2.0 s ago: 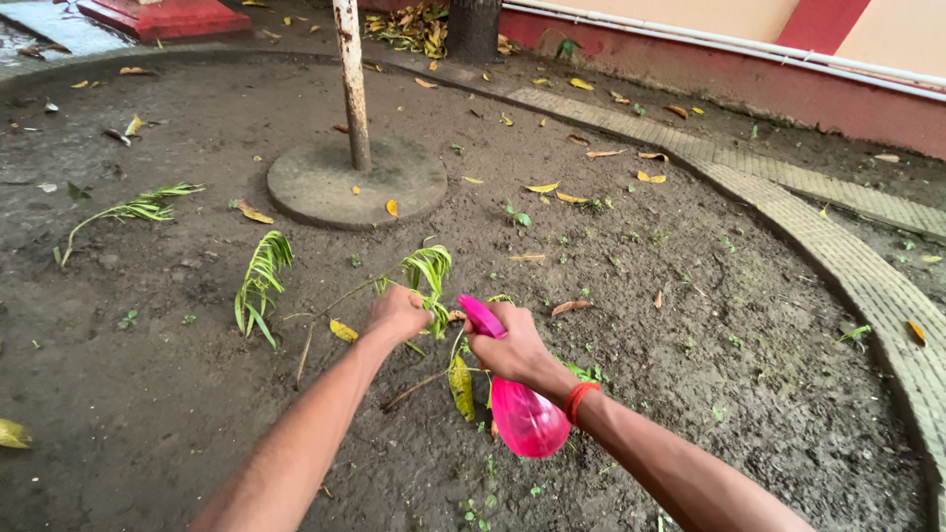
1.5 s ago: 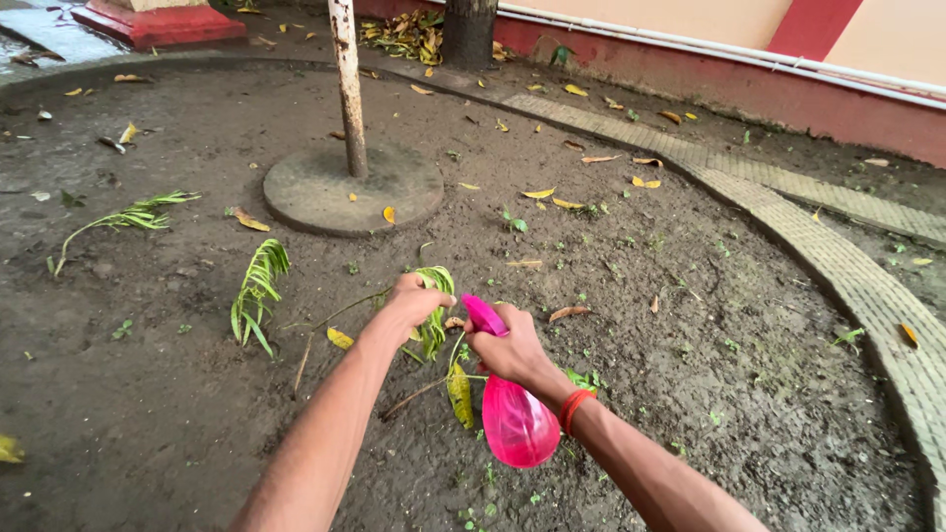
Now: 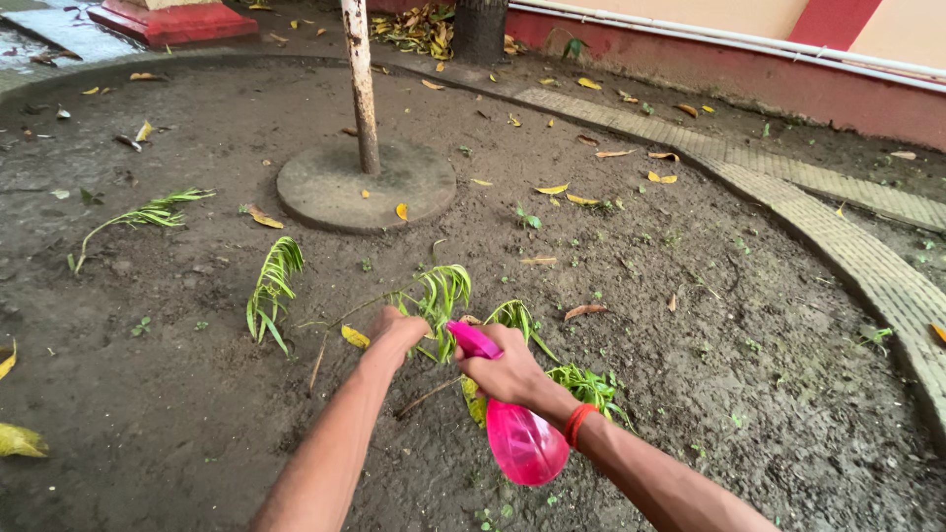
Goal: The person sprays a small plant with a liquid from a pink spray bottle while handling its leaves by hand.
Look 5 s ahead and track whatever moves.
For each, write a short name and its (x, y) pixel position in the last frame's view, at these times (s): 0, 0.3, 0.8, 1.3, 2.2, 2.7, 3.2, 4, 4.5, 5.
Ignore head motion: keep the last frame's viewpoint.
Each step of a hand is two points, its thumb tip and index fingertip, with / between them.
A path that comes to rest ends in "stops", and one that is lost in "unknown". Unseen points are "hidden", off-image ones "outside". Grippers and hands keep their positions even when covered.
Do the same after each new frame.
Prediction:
pink spray bottle: (519, 421) (496, 425) (489, 430) (506, 412) (528, 404) (528, 410) (535, 411) (516, 419) (502, 430) (500, 439)
left hand: (422, 330)/(403, 325) (415, 316)/(410, 321) (415, 310)/(412, 320) (397, 315)/(390, 306) (422, 307)/(456, 252) (445, 301)/(462, 255) (396, 324)/(408, 262) (383, 356)/(403, 333) (384, 355)/(393, 336) (390, 333)/(409, 322)
right hand: (462, 360)/(458, 360) (449, 370)/(440, 359) (439, 368)/(434, 366) (465, 345)/(460, 345) (488, 335)/(486, 336) (477, 344)/(477, 344) (486, 349)/(485, 349) (465, 366)/(459, 360) (442, 371)/(441, 370) (440, 384)/(437, 385)

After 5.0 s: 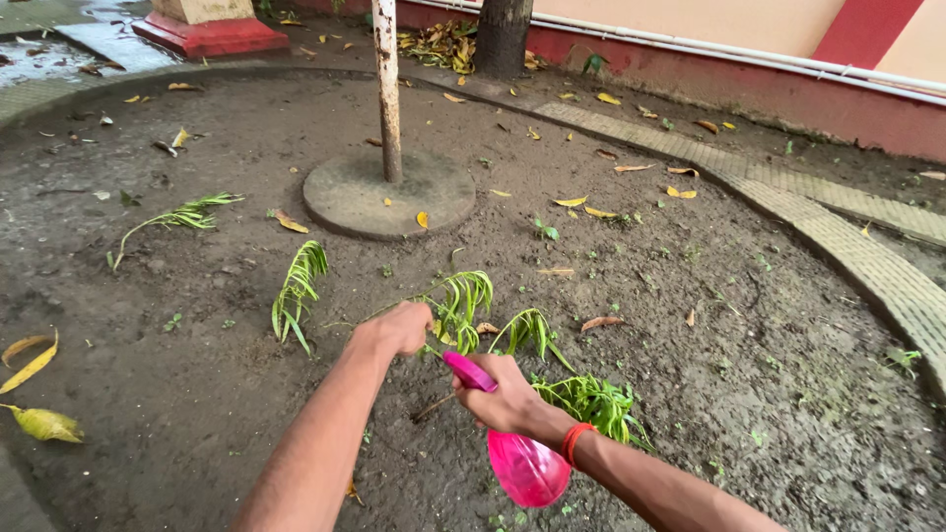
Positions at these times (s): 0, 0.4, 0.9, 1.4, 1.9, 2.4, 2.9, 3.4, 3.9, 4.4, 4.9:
pink spray bottle: (520, 446) (525, 440) (549, 437) (550, 447) (524, 442) (507, 450) (501, 439) (504, 446) (515, 456) (510, 455) (504, 442)
left hand: (412, 338)/(430, 329) (416, 340)/(430, 330) (407, 335)/(427, 324) (395, 339)/(408, 343) (403, 339)/(418, 335) (410, 343)/(419, 337) (395, 340)/(401, 337) (382, 339)/(389, 336) (387, 341)/(392, 339) (403, 321)/(397, 335) (384, 333)/(381, 339)
right hand: (462, 389)/(458, 390) (481, 373)/(478, 370) (505, 368)/(500, 366) (497, 381)/(494, 380) (483, 389)/(476, 377) (466, 396)/(455, 385) (462, 383)/(457, 377) (458, 384)/(456, 381) (465, 392)/(460, 396) (459, 391)/(456, 395) (455, 375)/(453, 376)

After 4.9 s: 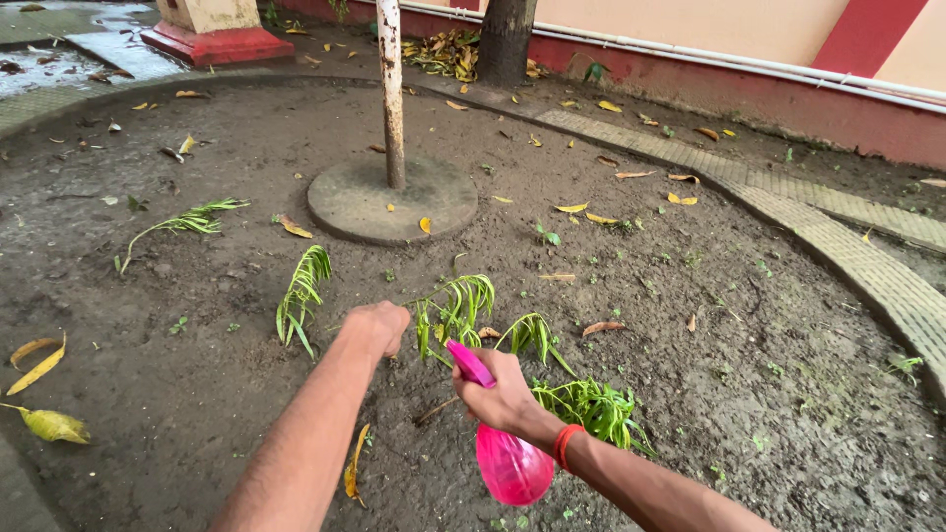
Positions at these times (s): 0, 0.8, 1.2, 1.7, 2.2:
pink spray bottle: (507, 443) (536, 416) (534, 416) (483, 419) (401, 431)
left hand: (387, 336)/(385, 342) (406, 339)/(411, 330) (405, 349)/(408, 338) (483, 412)/(468, 307) (430, 398)/(409, 341)
right hand: (458, 377)/(457, 378) (500, 345)/(491, 343) (495, 351)/(492, 348) (463, 353)/(474, 335) (394, 382)/(404, 341)

